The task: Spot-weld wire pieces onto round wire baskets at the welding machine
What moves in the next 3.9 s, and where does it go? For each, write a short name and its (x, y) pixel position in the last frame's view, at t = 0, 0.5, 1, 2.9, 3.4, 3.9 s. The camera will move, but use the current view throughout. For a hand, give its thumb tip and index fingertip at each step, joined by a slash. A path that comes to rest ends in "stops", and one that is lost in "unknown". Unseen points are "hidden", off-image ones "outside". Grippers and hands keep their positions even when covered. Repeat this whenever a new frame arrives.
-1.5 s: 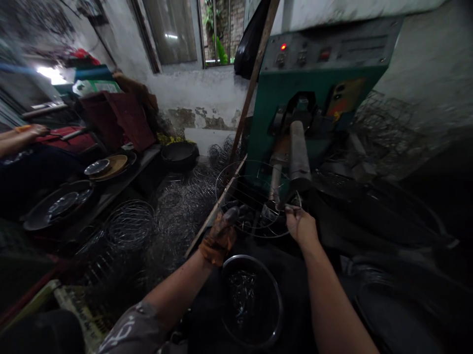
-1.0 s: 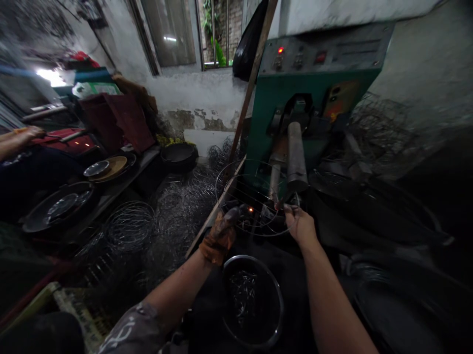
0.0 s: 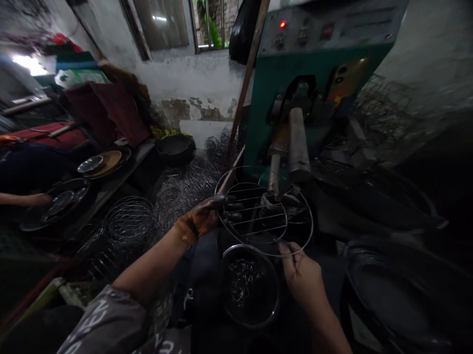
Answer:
round wire basket: (264, 211) (274, 203) (258, 189) (257, 192) (257, 186) (257, 185)
left hand: (222, 198)/(233, 196) (245, 209)/(245, 195) (233, 198)/(235, 187) unknown
right hand: (280, 243)/(274, 250) (301, 221)/(297, 226) (287, 204)/(285, 207) (277, 220)/(275, 224) (285, 205)/(286, 208) (287, 201)/(288, 201)

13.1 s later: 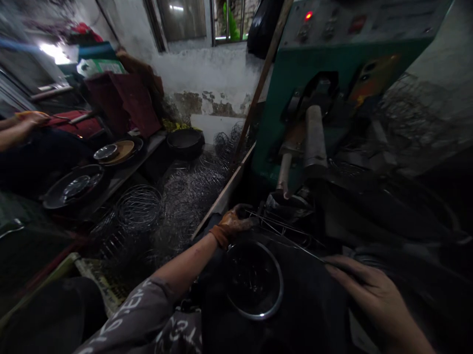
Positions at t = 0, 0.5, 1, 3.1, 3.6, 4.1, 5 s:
round wire basket: (281, 234) (282, 236) (284, 231) (273, 248) (269, 240) (275, 219) (278, 229)
left hand: (259, 222)/(252, 210) (260, 224)/(255, 205) (267, 229)/(258, 217) unknown
right hand: (326, 265)/(317, 264) (322, 272)/(318, 278) (284, 242)/(276, 233) (264, 270)/(263, 276) (261, 273)/(262, 279) (291, 226)/(287, 230) (299, 226)/(298, 230)

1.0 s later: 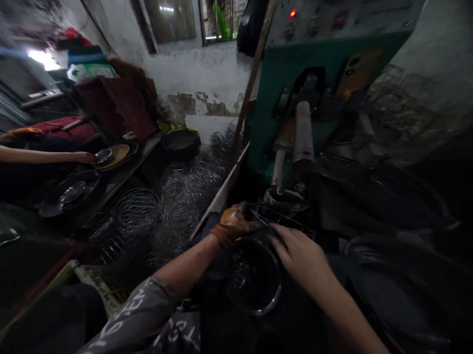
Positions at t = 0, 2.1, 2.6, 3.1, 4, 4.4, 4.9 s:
round wire basket: (279, 226) (269, 244) (264, 235) (269, 215) (273, 225) (276, 228) (280, 222)
right hand: (279, 237)/(271, 229) (260, 266)/(259, 271) (258, 269)/(258, 274) (285, 221)/(282, 225) (292, 220)/(292, 225) (293, 212)/(295, 219) (297, 209)/(297, 213)

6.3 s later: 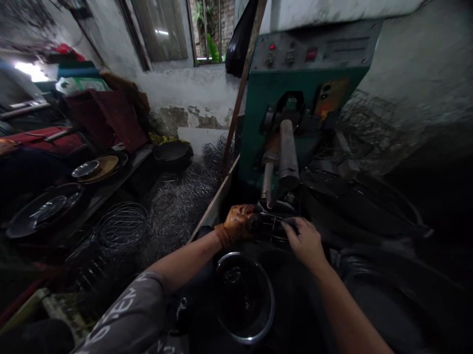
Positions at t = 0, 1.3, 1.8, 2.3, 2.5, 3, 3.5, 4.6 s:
round wire basket: (273, 226) (268, 213) (269, 213) (277, 214) (275, 216) (259, 213) (268, 215) (261, 215)
left hand: (260, 231)/(261, 219) (257, 219)/(256, 206) (258, 220)/(256, 206) (255, 216)/(256, 209) (253, 220)/(251, 211) (236, 215)/(238, 207) (245, 221)/(241, 196) (242, 217)/(240, 201)
right hand: (283, 222)/(282, 224) (280, 210)/(279, 213) (280, 210)/(279, 213) (297, 218)/(295, 213) (298, 217)/(297, 215) (278, 209)/(275, 210) (298, 219)/(294, 210) (281, 210)/(278, 207)

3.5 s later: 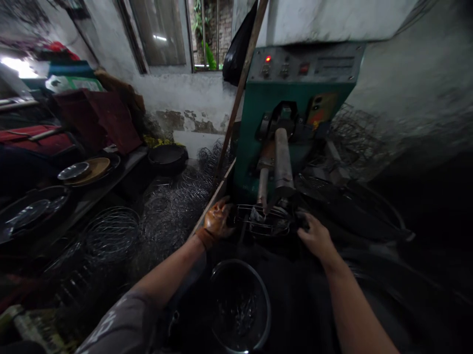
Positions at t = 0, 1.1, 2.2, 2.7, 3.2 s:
right hand: (293, 223)/(289, 214) (277, 214)/(274, 211) (278, 214)/(273, 210) unknown

